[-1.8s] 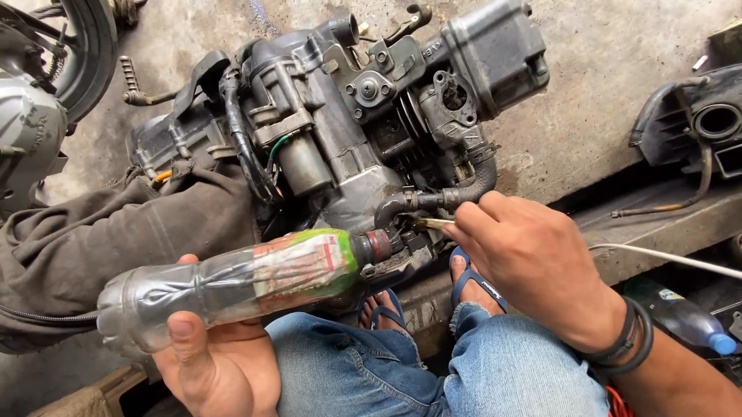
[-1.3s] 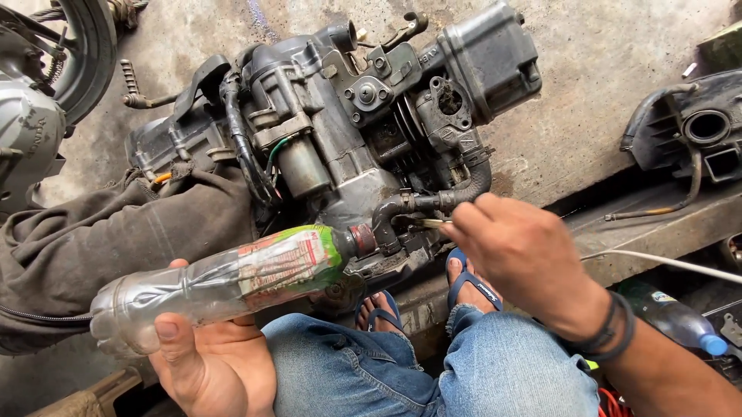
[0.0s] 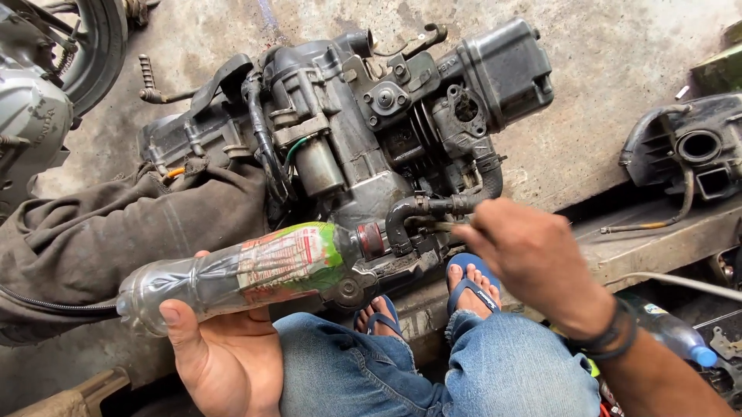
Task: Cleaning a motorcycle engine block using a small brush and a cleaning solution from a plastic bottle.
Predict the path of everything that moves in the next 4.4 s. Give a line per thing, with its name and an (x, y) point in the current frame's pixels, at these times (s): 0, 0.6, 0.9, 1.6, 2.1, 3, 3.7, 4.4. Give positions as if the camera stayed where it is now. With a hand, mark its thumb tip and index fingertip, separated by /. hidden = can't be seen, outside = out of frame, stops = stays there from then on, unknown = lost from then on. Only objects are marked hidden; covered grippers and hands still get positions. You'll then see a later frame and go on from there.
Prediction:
clear plastic bottle with green label and red cap: (253, 276) (248, 275) (248, 273) (255, 282) (223, 301) (229, 303) (242, 309) (299, 289)
small thin-handled brush: (444, 227) (451, 230) (456, 231) (449, 229) (452, 224) (453, 229) (487, 239) (512, 234)
left hand: (166, 312)/(203, 258) (168, 314)/(200, 260) (169, 310)/(202, 258) (151, 318)/(209, 258) (123, 343)/(182, 279) (127, 340)/(193, 275) (151, 338)/(211, 271) (223, 320)/(249, 272)
right hand: (467, 232)/(497, 238) (465, 232)/(493, 240) (468, 234)/(497, 244) (464, 228)/(495, 237) (470, 229)/(504, 238) (465, 232)/(498, 244) (507, 247)/(517, 245) (533, 243)/(527, 243)

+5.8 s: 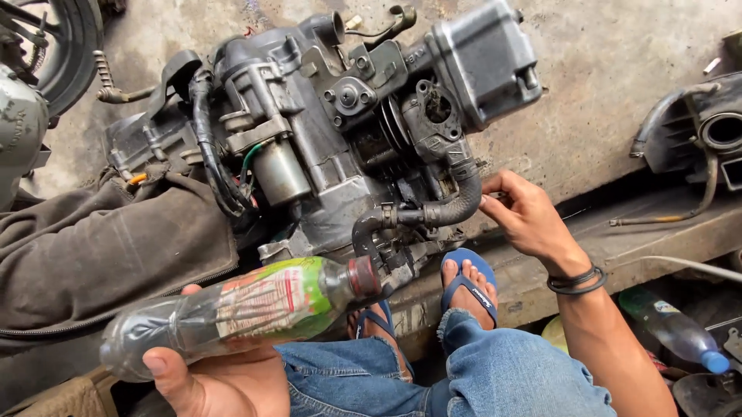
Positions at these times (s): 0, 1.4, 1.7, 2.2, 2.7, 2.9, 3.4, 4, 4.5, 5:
clear plastic bottle with green label and red cap: (241, 313) (208, 302) (217, 299) (222, 308) (228, 299) (223, 307) (217, 321) (235, 314) (238, 316) (239, 299)
small thin-handled brush: (492, 195) (486, 195) (486, 196) (477, 197) (473, 196) (472, 199) (470, 205) (476, 199) stops
left hand: (153, 361)/(188, 296) (104, 352)/(151, 288) (105, 349)/(165, 279) (116, 347)/(180, 288) (121, 342)/(184, 279) (117, 347)/(173, 285) (115, 357)/(173, 292) (126, 353)/(185, 291) (131, 358)/(185, 292) (144, 350)/(186, 283)
right hand: (482, 203)/(485, 202) (469, 203)/(462, 200) (469, 204)/(461, 199) (464, 202)/(454, 199) (462, 203)/(457, 197) (464, 201)/(464, 197) (457, 208)/(451, 205) (462, 204)/(463, 201) (463, 203)/(468, 201) (468, 200)/(474, 200)

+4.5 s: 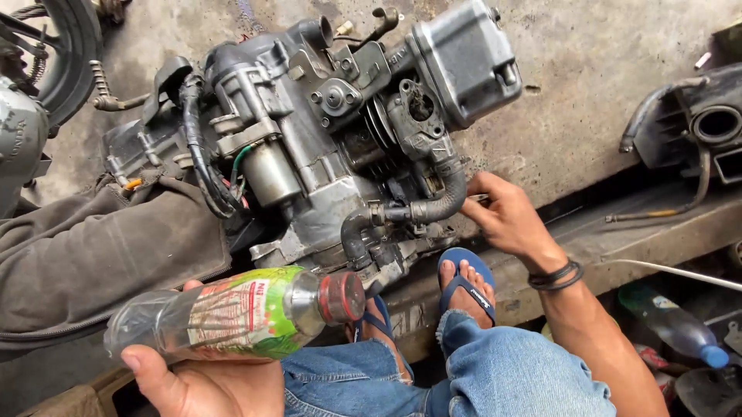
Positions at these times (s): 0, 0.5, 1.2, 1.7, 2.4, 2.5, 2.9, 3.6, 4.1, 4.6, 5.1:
clear plastic bottle with green label and red cap: (234, 317) (236, 300) (238, 300) (242, 283) (231, 290) (234, 287) (237, 289) (244, 285) (256, 285) stops
left hand: (127, 360)/(181, 294) (140, 352)/(183, 285) (170, 357)/(162, 299) (144, 338)/(195, 272) (141, 340)/(183, 278) (145, 338)/(181, 279) (147, 334)/(185, 274) (154, 331)/(202, 268) (164, 330)/(214, 268) (161, 330)/(209, 267) (162, 331)/(216, 263)
right hand: (461, 201)/(466, 199) (467, 199)/(473, 198) (466, 203)/(472, 201) (468, 202)/(474, 200) (467, 205)/(471, 201) (467, 204)/(472, 200) (469, 209)/(470, 202) (466, 196)/(468, 188) (466, 192)/(469, 188) (476, 193)/(476, 189) (476, 202)/(476, 199)

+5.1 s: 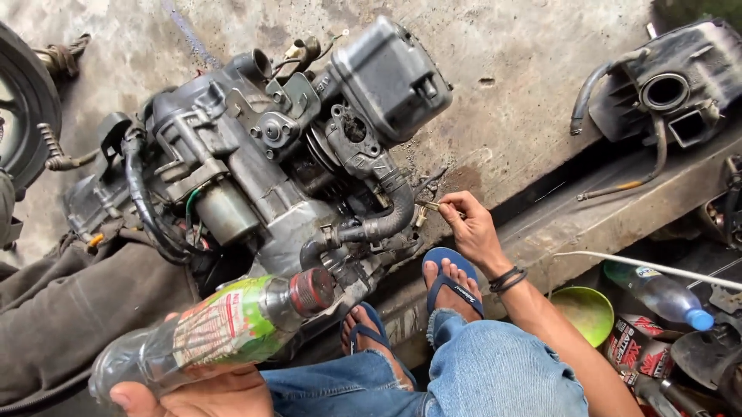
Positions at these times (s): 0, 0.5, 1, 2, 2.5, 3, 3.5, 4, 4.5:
clear plastic bottle with green label and red cap: (215, 332) (198, 332) (187, 312) (197, 305) (201, 277) (218, 268) (220, 266) (212, 262) (226, 267)
small thin-handled brush: (434, 206) (471, 203) (439, 178) (437, 176) (438, 171) (447, 163) (442, 164) (440, 160) (454, 168)
left hand: (119, 392)/(176, 312) (95, 407)/(148, 326) (108, 372)/(127, 319) (112, 370)/(136, 307) (141, 332)/(118, 299) (160, 321)/(125, 292) (157, 317)/(127, 284) (155, 314)/(124, 288) (139, 330)/(136, 281)
right hand: (443, 206)/(442, 203) (492, 211)/(489, 205) (443, 195)/(445, 191) (440, 185)/(444, 182) (438, 181)/(445, 178) (446, 167)/(443, 162) (455, 149)/(455, 158) (456, 144)/(453, 151) (457, 160)/(456, 171)

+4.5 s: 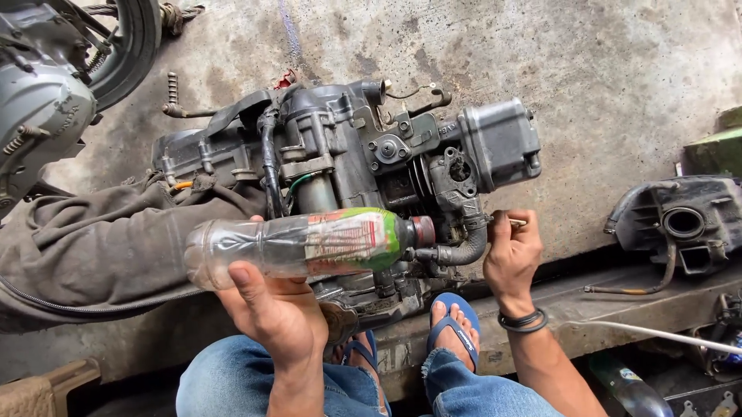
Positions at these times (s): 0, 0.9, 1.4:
clear plastic bottle with green label and red cap: (308, 244) (324, 247) (316, 245)
left hand: (234, 275)/(222, 232) (274, 267)/(223, 230) (258, 271)/(219, 232)
right hand: (506, 214)/(501, 223) (517, 205)/(515, 211) (525, 204)/(522, 209)

